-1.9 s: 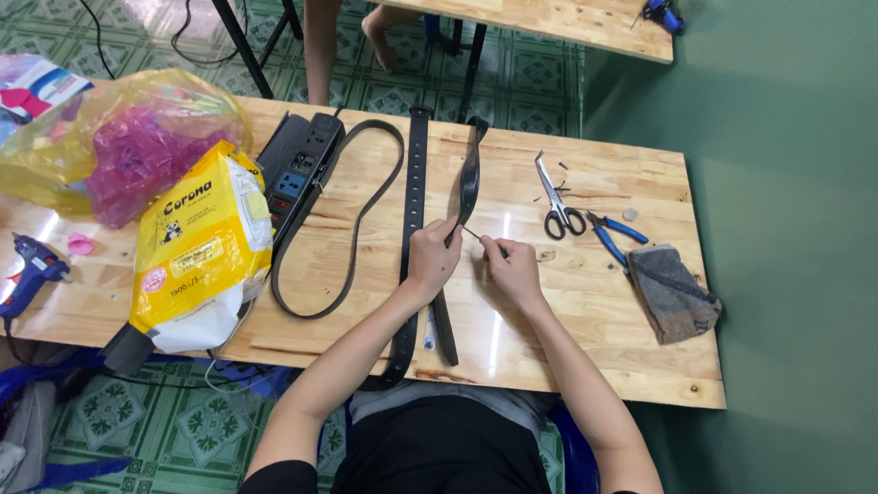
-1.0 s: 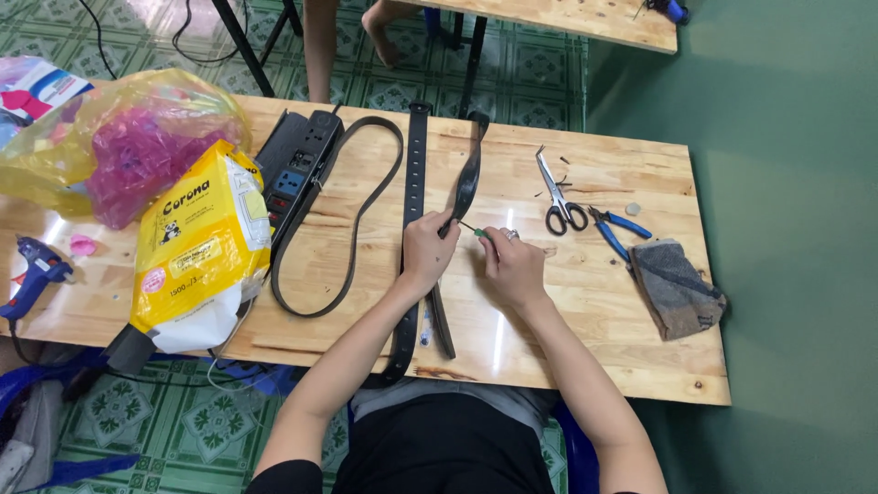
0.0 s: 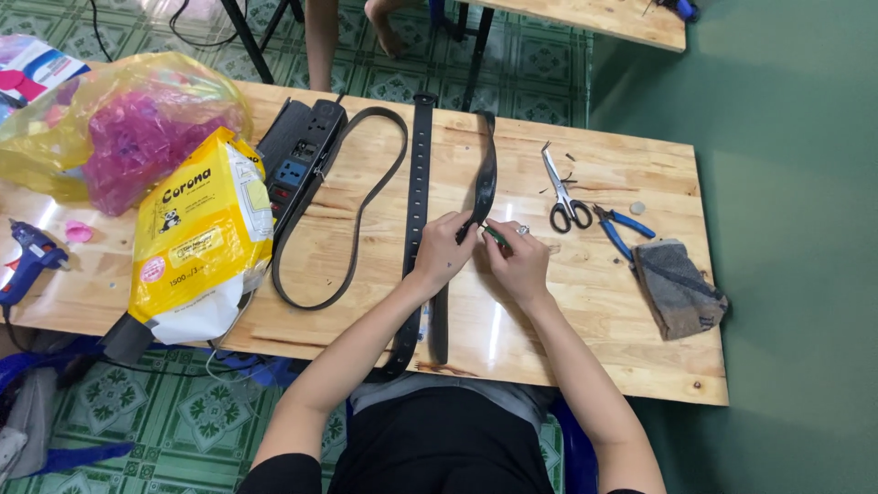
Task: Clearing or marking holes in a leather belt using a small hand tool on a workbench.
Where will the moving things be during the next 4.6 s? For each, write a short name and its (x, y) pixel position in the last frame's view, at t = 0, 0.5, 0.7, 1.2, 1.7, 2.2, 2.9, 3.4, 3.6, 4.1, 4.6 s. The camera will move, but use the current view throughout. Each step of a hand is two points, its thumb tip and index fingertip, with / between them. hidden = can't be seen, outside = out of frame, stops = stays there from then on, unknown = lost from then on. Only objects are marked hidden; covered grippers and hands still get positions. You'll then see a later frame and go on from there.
small green-handled screwdriver: (495, 236) (501, 244) (500, 242) (499, 243) (497, 242) (498, 241) (505, 232) (478, 242) (475, 239) (521, 230) (507, 234)
left hand: (472, 224)/(477, 214) (478, 229)/(483, 213) (478, 230)/(484, 212) (477, 225)/(481, 207) (474, 223)/(476, 209) (472, 222)/(474, 212) (473, 224)/(477, 214) (467, 217)/(469, 213) (464, 214)/(463, 209) (459, 209)/(457, 206) (467, 215)/(463, 206)
right hand: (486, 233)/(486, 224) (485, 238)/(486, 232) (486, 238)/(487, 233) (488, 239)/(491, 234) (485, 240)/(489, 236) (486, 241)/(490, 237) (502, 231)/(500, 228) (469, 249)/(470, 245) (474, 245)/(468, 239) (509, 229)/(509, 223) (498, 232)/(498, 227)

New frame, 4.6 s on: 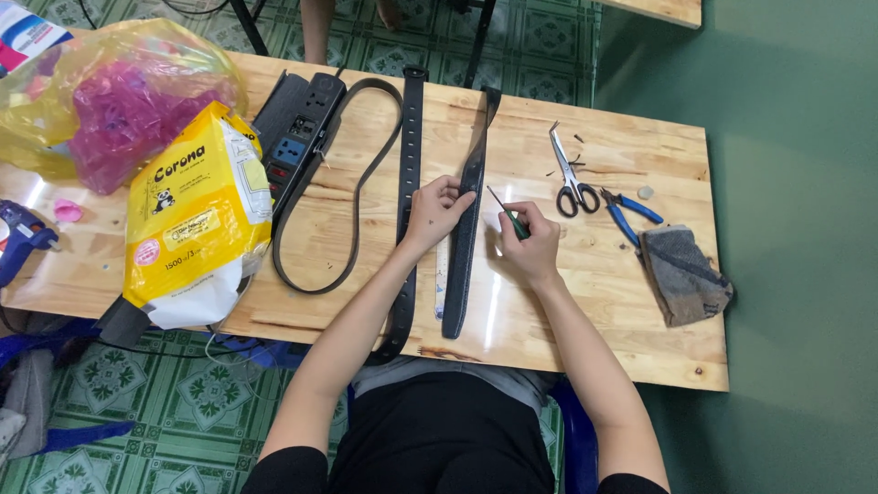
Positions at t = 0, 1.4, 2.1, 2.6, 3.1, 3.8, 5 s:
black leather belt: (468, 209) (469, 214) (450, 197) (453, 205) stops
left hand: (470, 196)/(467, 187) (477, 216)/(454, 191) (457, 180)/(468, 173) (464, 177)/(461, 189) (465, 173)/(462, 187) (460, 175)/(461, 186) (468, 176)/(467, 187)

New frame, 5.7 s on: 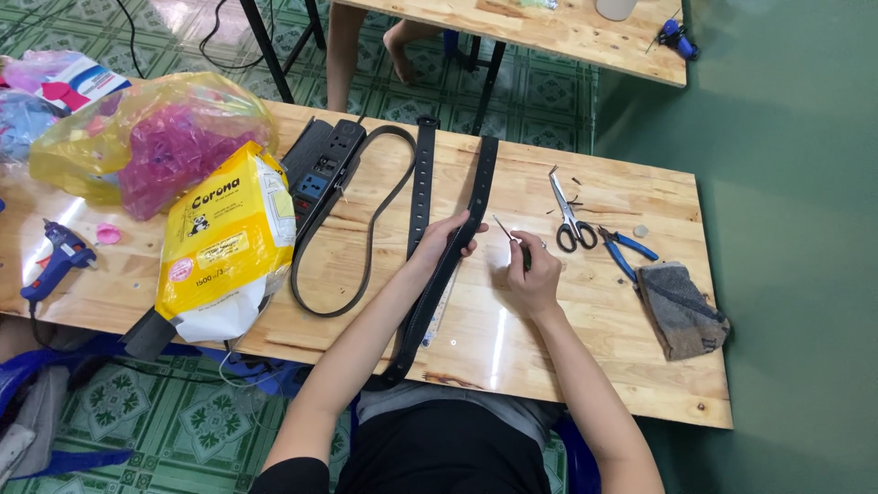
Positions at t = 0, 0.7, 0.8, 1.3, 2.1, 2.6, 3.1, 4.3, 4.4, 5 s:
black leather belt: (462, 237) (473, 244) (475, 243) (473, 247) (476, 248) (477, 248) (480, 248) stops
small green-handled screwdriver: (517, 243) (519, 242) (518, 242) (509, 255) (509, 257) (508, 260) (519, 259) (502, 262) (501, 261) hidden
left hand: (471, 210)/(478, 221) (479, 223)/(479, 230) (480, 224)/(481, 231) (482, 225)/(478, 236) (487, 230)/(484, 241) (491, 232)/(487, 240) (489, 235)/(486, 245) (493, 241)/(488, 243) stops
right hand: (515, 243)/(512, 236) (517, 243)/(514, 220) (517, 243)/(513, 221) (502, 244)/(493, 239) (505, 247)/(496, 241) (505, 249)/(493, 248) (504, 250)/(498, 252) (499, 254)/(492, 245) (501, 255)/(492, 245) (507, 253)/(497, 244)

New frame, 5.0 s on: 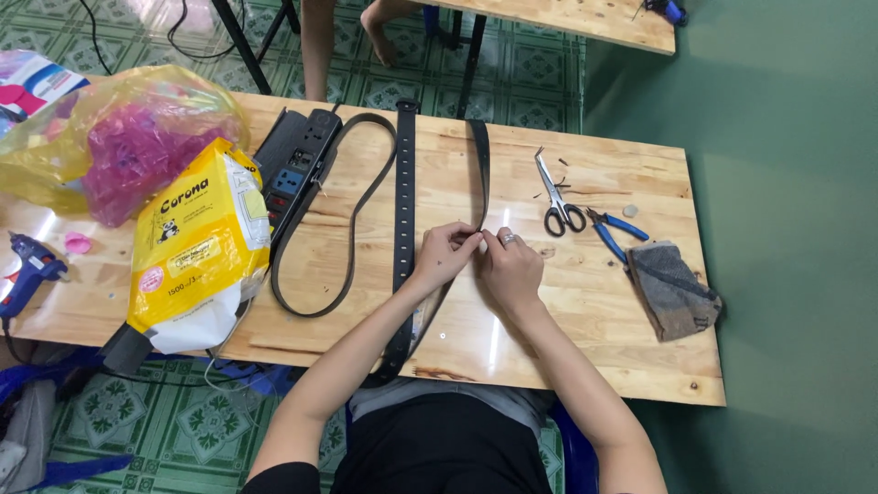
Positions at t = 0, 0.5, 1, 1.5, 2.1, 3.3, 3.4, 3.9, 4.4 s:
left hand: (479, 235)/(478, 228) (474, 233)/(478, 222) (477, 237)/(481, 226) (478, 237)/(481, 225) (476, 237)/(481, 224) (466, 229)/(471, 217) (470, 228)/(473, 214) (472, 224)/(473, 209) (469, 219)/(474, 215)
right hand: (493, 243)/(483, 235) (493, 241)/(482, 236) (490, 248)/(481, 236) (485, 244)/(481, 239) (487, 240)/(482, 239) (485, 237)/(503, 245) (480, 237)/(499, 243) (494, 235)/(490, 229) (489, 235)/(484, 227)

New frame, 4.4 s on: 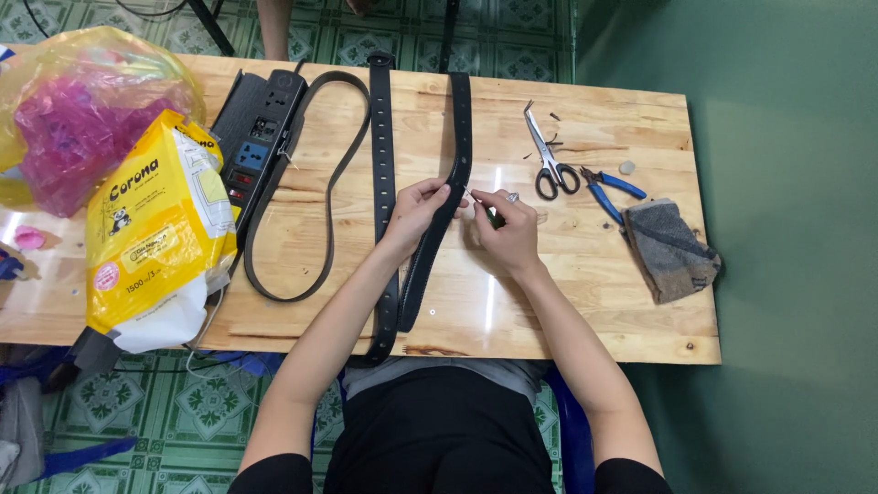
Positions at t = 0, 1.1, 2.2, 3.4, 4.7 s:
small green-handled screwdriver: (490, 211) (486, 214) (486, 217) (469, 213) (486, 211)
left hand: (454, 186)/(458, 181) (458, 193)/(461, 187) (456, 205)/(466, 189) stops

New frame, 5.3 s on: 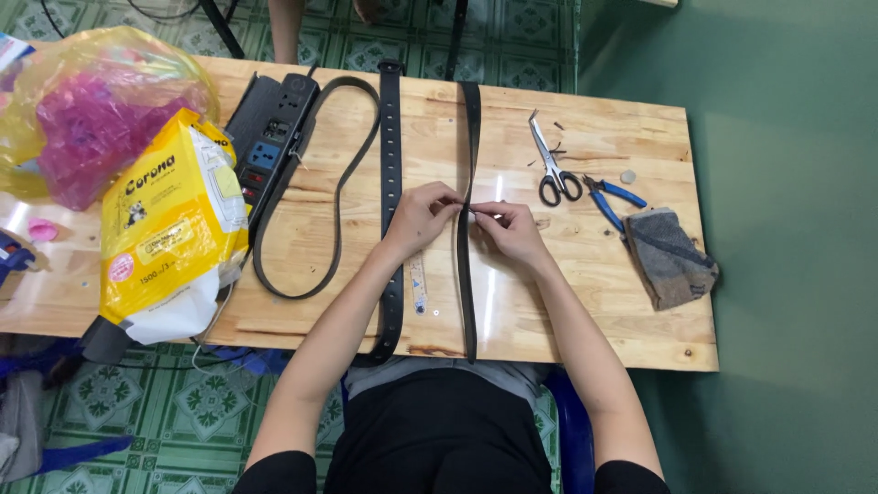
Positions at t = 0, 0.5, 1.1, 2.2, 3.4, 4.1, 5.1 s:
left hand: (459, 204)/(465, 198) (457, 205)/(457, 205) (455, 202)/(454, 183) (452, 216)/(454, 209) (446, 205)/(442, 190) (452, 207)/(454, 199) (449, 211)/(445, 204)

